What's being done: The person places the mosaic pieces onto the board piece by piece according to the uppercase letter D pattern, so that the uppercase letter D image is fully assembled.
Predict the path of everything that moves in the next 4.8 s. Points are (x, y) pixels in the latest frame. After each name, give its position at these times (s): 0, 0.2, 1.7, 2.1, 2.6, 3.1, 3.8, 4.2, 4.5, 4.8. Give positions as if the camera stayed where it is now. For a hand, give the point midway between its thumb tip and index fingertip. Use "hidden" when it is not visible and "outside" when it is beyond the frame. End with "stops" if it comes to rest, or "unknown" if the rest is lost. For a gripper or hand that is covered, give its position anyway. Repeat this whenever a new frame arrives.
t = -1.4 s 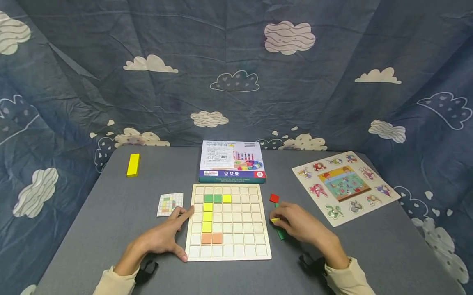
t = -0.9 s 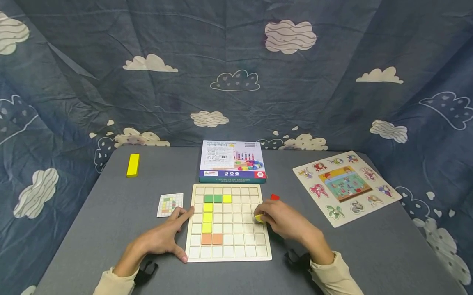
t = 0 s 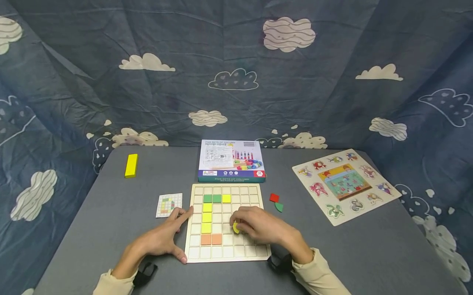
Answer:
yellow quarter-circle tile: (236, 228) (233, 230) (230, 238) stops
right hand: (240, 224) (238, 226) (235, 237) (235, 236) (233, 237) (233, 235) (237, 231) (261, 229) (277, 228) (285, 230)

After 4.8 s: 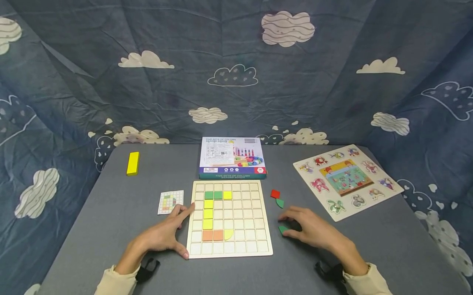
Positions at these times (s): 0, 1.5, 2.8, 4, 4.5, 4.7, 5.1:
green quarter-circle tile: (283, 229) (282, 228) (265, 217) (239, 222) stops
right hand: (286, 227) (288, 228) (269, 217) (247, 219) (246, 222) stops

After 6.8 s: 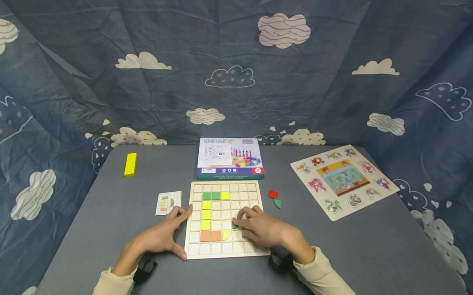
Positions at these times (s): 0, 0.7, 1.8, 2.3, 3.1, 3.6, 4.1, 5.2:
red square tile: (273, 194) hidden (273, 195) (273, 195) (268, 194) (251, 200) (241, 207) (235, 213)
right hand: (244, 225) (260, 203) (276, 196) (276, 196) (271, 194) (253, 200) (246, 209) (242, 216)

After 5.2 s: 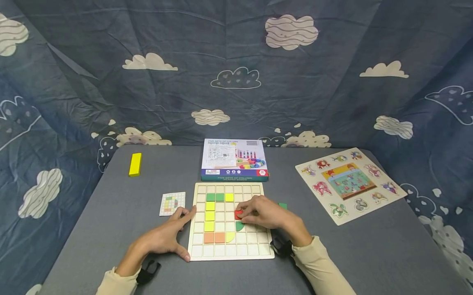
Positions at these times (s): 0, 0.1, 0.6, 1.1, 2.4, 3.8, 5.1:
right hand: (246, 218) (247, 220) (250, 220) (250, 220) (248, 218) (267, 205) (288, 200)

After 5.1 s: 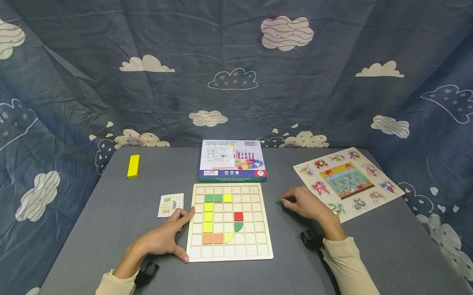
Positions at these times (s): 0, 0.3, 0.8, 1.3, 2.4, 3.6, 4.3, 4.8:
green quarter-circle tile: (279, 202) (279, 202) (279, 197) (268, 197) (238, 199) (236, 206) stops
right hand: (287, 200) (284, 199) (284, 195) (273, 194) (244, 197) (244, 203) (243, 207) (245, 208)

